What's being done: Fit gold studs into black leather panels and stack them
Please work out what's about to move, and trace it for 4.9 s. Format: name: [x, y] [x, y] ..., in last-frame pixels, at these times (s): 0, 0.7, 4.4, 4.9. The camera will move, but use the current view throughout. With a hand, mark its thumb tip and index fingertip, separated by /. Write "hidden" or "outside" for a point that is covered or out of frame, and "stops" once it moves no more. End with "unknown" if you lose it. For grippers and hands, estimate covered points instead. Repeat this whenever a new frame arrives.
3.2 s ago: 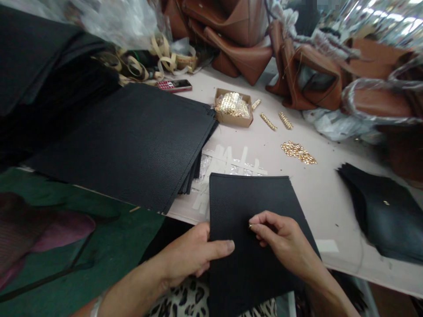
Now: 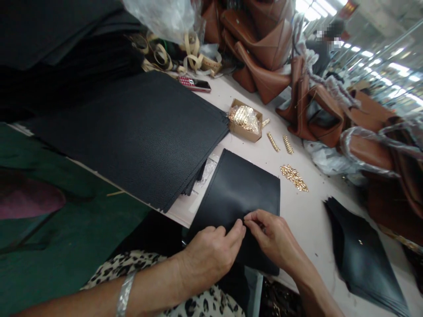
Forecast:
black leather panel: [239, 207] [239, 207] [299, 246] [355, 248]
gold stud cap: [245, 220] [243, 220] [318, 259] [373, 254]
right hand: [249, 221]/[244, 225] [246, 219]/[244, 226] [352, 286]/[334, 266] [400, 256]/[397, 260]

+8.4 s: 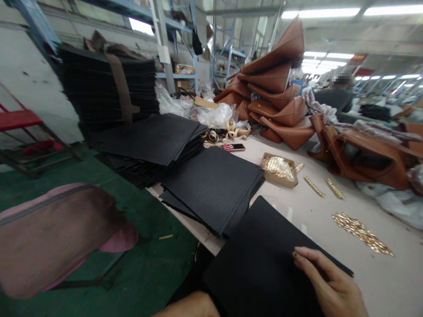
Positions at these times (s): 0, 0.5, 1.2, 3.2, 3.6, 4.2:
black leather panel: [271, 264] [274, 289] [284, 310] hidden hidden [310, 278]
small gold stud post: [295, 254] [308, 262] [303, 281] hidden hidden hidden
left hand: outside [230, 267]/[228, 288] [271, 262]/[265, 274] unknown
right hand: [300, 261]/[297, 253] [313, 264]/[312, 259] [302, 278]/[299, 280] [382, 254]/[370, 244] [371, 238]/[366, 241] [338, 272]/[335, 277]

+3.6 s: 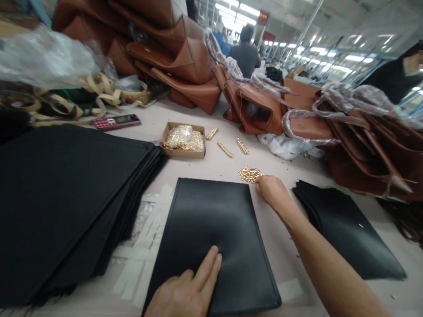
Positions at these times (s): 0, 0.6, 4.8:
right hand: [260, 185]/[258, 187] [228, 237]/[229, 240] unknown

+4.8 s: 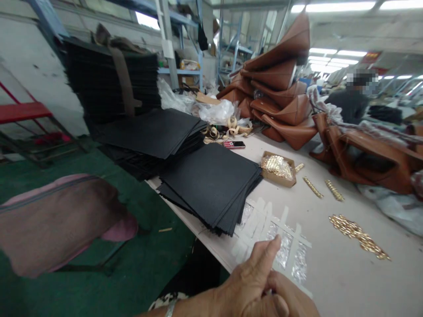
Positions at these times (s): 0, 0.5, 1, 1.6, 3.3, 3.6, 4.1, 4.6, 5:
black leather panel: [211, 180] [211, 180] [211, 180] [212, 216] [229, 270] [231, 262] [236, 260] [280, 268] [281, 261]
small gold stud post: hidden hidden hidden [217, 203] [281, 246] [280, 245] [280, 246] hidden hidden
gold stud cap: hidden hidden hidden hidden outside outside outside outside [399, 276]
left hand: outside/[279, 238] [241, 289]/[240, 227] [180, 225]/[201, 222] [180, 211]/[188, 215] unknown

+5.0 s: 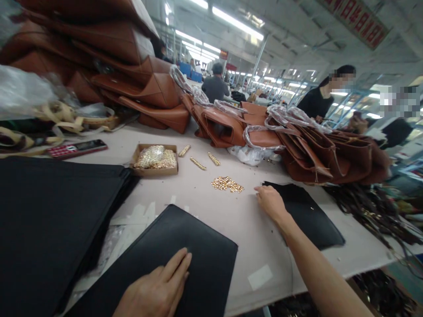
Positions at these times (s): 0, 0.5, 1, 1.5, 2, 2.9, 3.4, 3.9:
black leather panel: [169, 269] [157, 306] [153, 314] outside [155, 310] [158, 286] hidden hidden
gold stud cap: [246, 203] [225, 223] [192, 256] [182, 260] [185, 258] [182, 257] hidden hidden
left hand: [180, 279]/[190, 259] [179, 283]/[190, 263] [181, 287]/[187, 267] [179, 289]/[182, 285] [178, 291]/[183, 278] [173, 285]/[186, 272] unknown
right hand: [258, 194]/[253, 190] [258, 191]/[256, 190] [196, 252]/[194, 254] [188, 258]/[183, 265] [185, 258]/[184, 252] unknown

